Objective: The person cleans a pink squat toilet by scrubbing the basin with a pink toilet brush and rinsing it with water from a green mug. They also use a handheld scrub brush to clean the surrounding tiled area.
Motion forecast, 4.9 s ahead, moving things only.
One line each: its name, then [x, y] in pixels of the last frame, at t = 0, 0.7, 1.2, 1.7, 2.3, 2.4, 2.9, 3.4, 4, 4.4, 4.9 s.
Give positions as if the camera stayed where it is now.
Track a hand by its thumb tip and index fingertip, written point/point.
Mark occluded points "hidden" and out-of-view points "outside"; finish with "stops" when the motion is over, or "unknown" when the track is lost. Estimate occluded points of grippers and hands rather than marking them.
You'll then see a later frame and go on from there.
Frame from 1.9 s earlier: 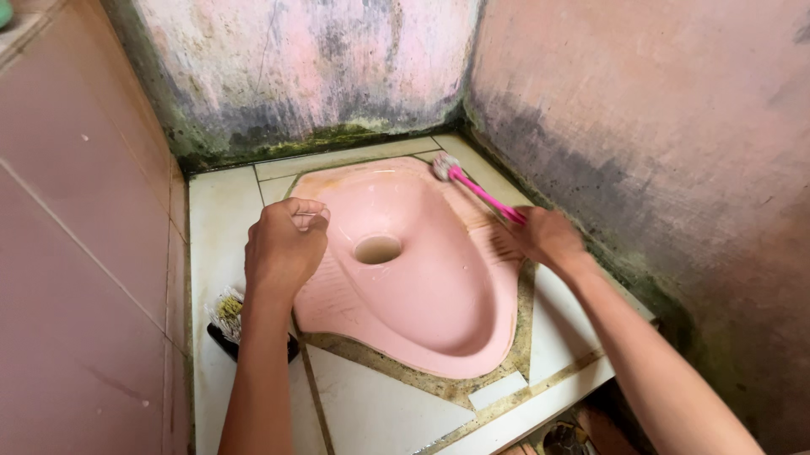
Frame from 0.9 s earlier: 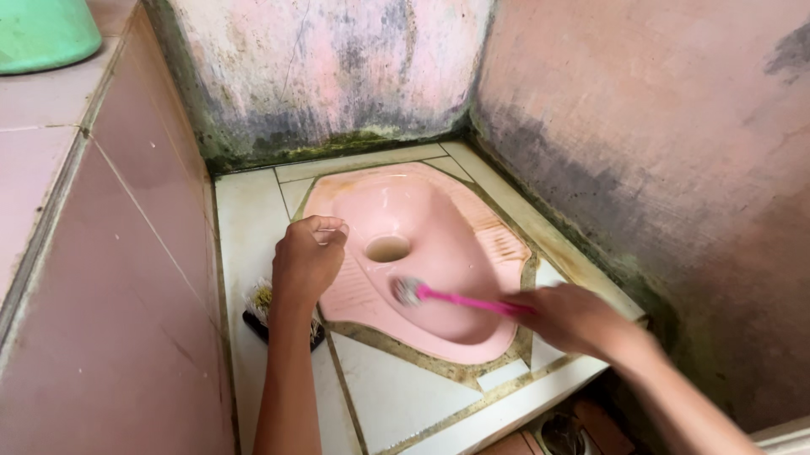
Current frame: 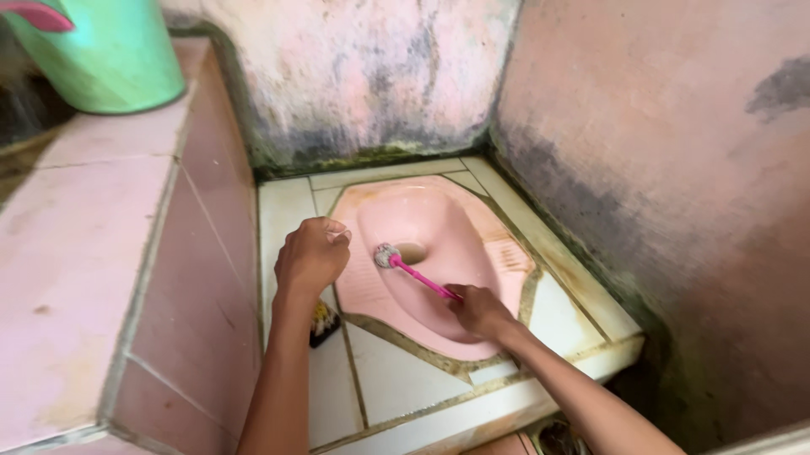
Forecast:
pink toilet brush: [427, 281] [436, 256] [531, 246] [534, 247] stops
green plastic mug with handle: [108, 48] [108, 48] [108, 48] [108, 48] [195, 57] [189, 56] [43, 78] [69, 188] [8, 110] [87, 10] [368, 130]
left hand: [345, 236]/[341, 230] [341, 243]/[333, 237] [362, 239]/[358, 229] [236, 150]/[247, 143] outside outside outside outside outside outside [315, 207]/[314, 190]
right hand: [449, 301]/[443, 292] [474, 279]/[472, 278] [559, 278]/[565, 282] [397, 18]/[364, 67] outside outside [12, 94]/[29, 97] [31, 169]/[43, 161] outside outside [370, 91]/[373, 122]

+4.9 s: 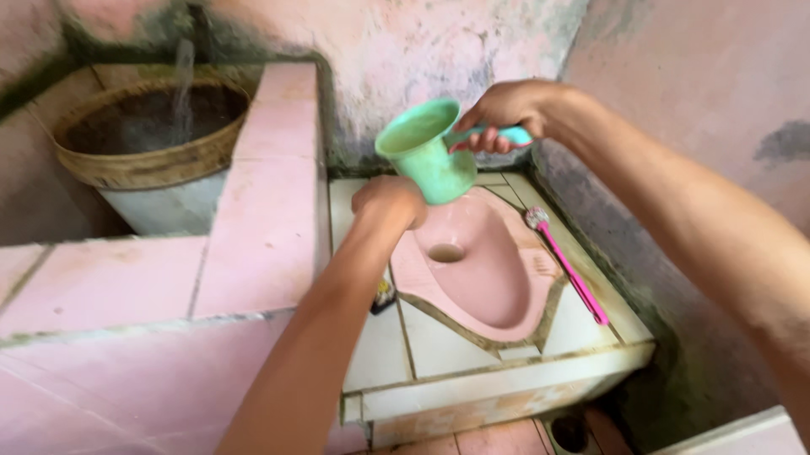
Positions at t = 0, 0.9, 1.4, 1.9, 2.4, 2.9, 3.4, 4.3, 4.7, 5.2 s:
green plastic mug with handle: [427, 152] [465, 123] [524, 203] [561, 147] [519, 63] [385, 6] [135, 17] [126, 96] [251, 34] [529, 152]
left hand: [402, 213]/[400, 200] [413, 182]/[408, 183] [473, 248]/[471, 248] [527, 252]/[514, 252] [456, 190]/[454, 179] [347, 101]/[344, 103] [75, 130]/[50, 118] [76, 132]/[71, 131] [157, 92]/[155, 74] [425, 146]/[424, 134]
right hand: [456, 131]/[454, 154] [480, 133]/[501, 146] [552, 212]/[572, 210] [602, 191]/[597, 176] [543, 125]/[551, 86] [429, 48]/[433, 9] [195, 61]/[202, 46] [160, 67]/[158, 93] outside/[317, 21] [542, 130]/[536, 132]

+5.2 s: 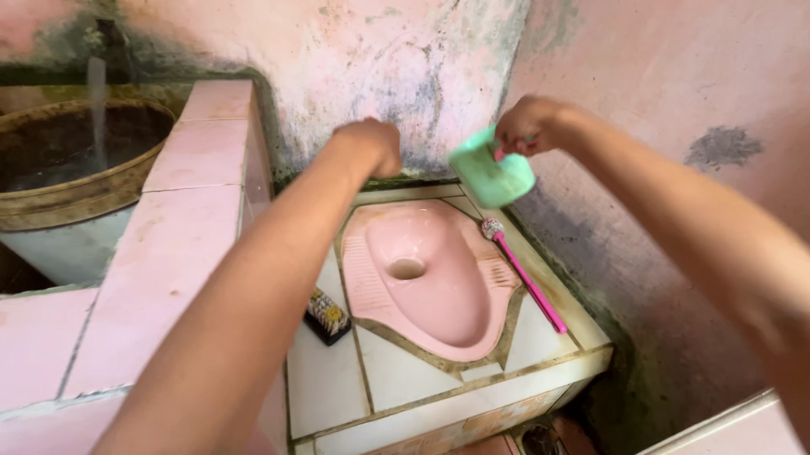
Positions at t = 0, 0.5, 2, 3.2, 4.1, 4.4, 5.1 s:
pink toilet brush: [524, 276] [524, 276] [524, 276] [524, 276] [524, 276] [520, 272] [506, 260]
green plastic mug with handle: [491, 168] [523, 132] [438, 53] [201, 110] stops
left hand: [381, 167]/[380, 155] [357, 167]/[358, 163] [345, 183]/[344, 178] [318, 209]/[317, 204] [376, 254]/[370, 252] [375, 270]/[369, 260] [375, 286]/[371, 285]
right hand: [502, 145]/[496, 148] [500, 127]/[505, 119] [464, 111]/[445, 109] [284, 111]/[306, 115] [394, 280]/[400, 276] [535, 294]/[547, 285] [523, 283]/[526, 276]

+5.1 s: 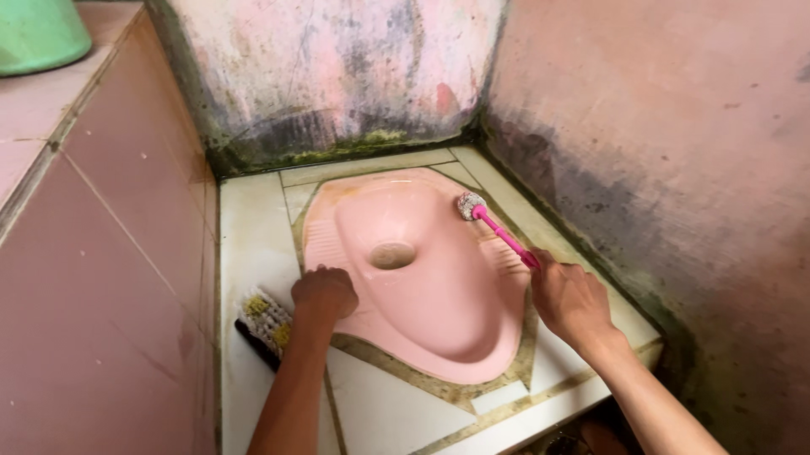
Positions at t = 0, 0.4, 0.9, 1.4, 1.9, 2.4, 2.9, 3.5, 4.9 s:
pink toilet brush: [509, 239] [441, 272] [402, 252] [395, 243] [399, 211] [366, 193] [373, 204] [379, 202] [346, 218]
left hand: [338, 289]/[334, 288] [336, 295]/[332, 295] [336, 289]/[334, 293] [334, 292]/[334, 296] [329, 297]/[328, 297] [320, 297]/[321, 293] [313, 300]/[322, 268] stops
right hand: [538, 270]/[540, 259] [498, 282]/[503, 288] [465, 258]/[464, 256] [447, 238]/[457, 225] [458, 153]/[457, 165] [412, 147]/[411, 163] [418, 161]/[416, 177] [429, 161]/[427, 173] [398, 180]/[405, 196]

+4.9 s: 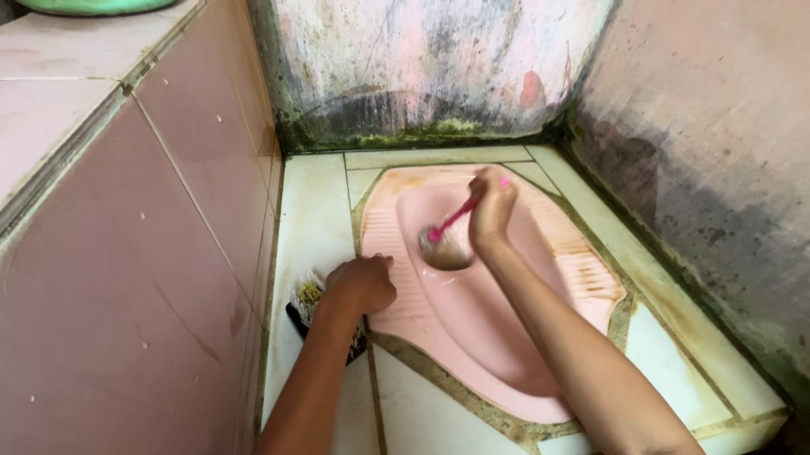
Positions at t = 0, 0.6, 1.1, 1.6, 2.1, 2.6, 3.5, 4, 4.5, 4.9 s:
pink toilet brush: [461, 212] [455, 216] [453, 232] [445, 232] [455, 237] [533, 209] [504, 264] [504, 263] [507, 255] [491, 248]
left hand: [373, 289]/[385, 257] [372, 284]/[383, 252] [377, 282]/[387, 259] [381, 281]/[383, 275] [378, 281]/[380, 278] [379, 279]/[381, 275] [385, 283]/[387, 282] [390, 286]/[390, 282] [384, 283]/[386, 280] [383, 282]/[384, 276]
right hand: [481, 171]/[487, 190] [478, 173]/[485, 195] [459, 195]/[462, 216] [450, 201]/[450, 219] [470, 202]/[471, 224] [583, 154]/[562, 191] [537, 282]/[520, 259] [531, 280]/[518, 272] [527, 264]/[531, 268] [515, 256]/[513, 249]

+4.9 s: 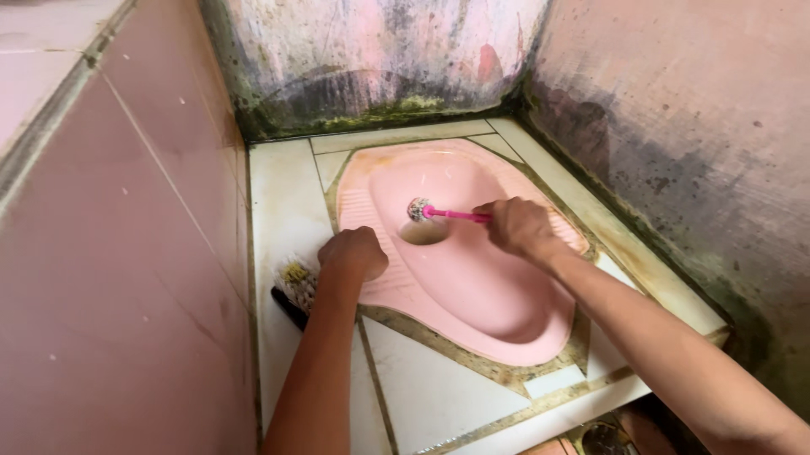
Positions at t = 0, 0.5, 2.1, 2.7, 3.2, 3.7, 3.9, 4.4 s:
pink toilet brush: [466, 215] [458, 212] [475, 209] [460, 229] [448, 231] [449, 214] [452, 206] [441, 217]
right hand: [489, 220]/[486, 214] [474, 217]/[468, 211] [489, 216]/[487, 218] [470, 235]/[471, 231] [460, 246]/[459, 247] [457, 209]/[463, 206] [459, 207]/[465, 203] [430, 220]/[455, 210]

